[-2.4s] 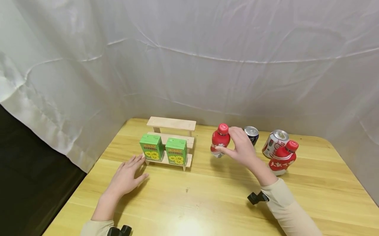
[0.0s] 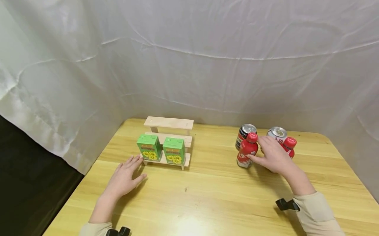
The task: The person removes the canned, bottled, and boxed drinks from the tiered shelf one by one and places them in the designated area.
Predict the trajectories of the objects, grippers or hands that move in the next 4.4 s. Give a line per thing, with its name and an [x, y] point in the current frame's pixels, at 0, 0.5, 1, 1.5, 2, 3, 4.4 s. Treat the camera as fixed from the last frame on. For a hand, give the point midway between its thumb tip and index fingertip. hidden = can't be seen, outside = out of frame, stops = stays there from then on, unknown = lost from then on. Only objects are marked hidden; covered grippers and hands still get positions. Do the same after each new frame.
green drink carton: [174, 151] [174, 151] [174, 151] [174, 151] [174, 151] [174, 151] [181, 155]
right hand: [251, 150] [254, 150] [255, 142] [242, 145] [215, 158] [172, 144] [180, 150]

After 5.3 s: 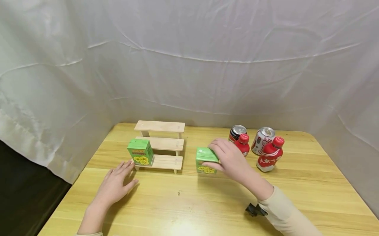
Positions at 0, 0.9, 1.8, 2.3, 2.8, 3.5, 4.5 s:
green drink carton: [207, 161] [252, 172] [274, 177] [278, 179] stops
right hand: [206, 156] [252, 165] [274, 172] [278, 173] [279, 173] [282, 170] [230, 173]

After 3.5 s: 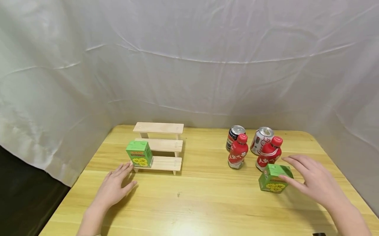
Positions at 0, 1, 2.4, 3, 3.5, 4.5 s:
right hand: [281, 169] [228, 174] [157, 161] [144, 150] [140, 146] [140, 150]

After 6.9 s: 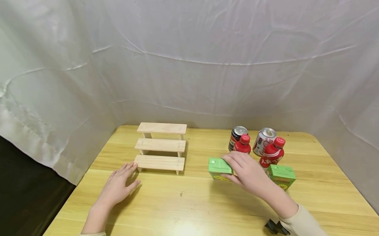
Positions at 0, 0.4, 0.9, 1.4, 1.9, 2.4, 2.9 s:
green drink carton: [221, 170] [230, 174] [236, 176] [238, 175] [241, 175] stops
right hand: [222, 166] [231, 170] [236, 171] [239, 169] [244, 168] [245, 168] [248, 166]

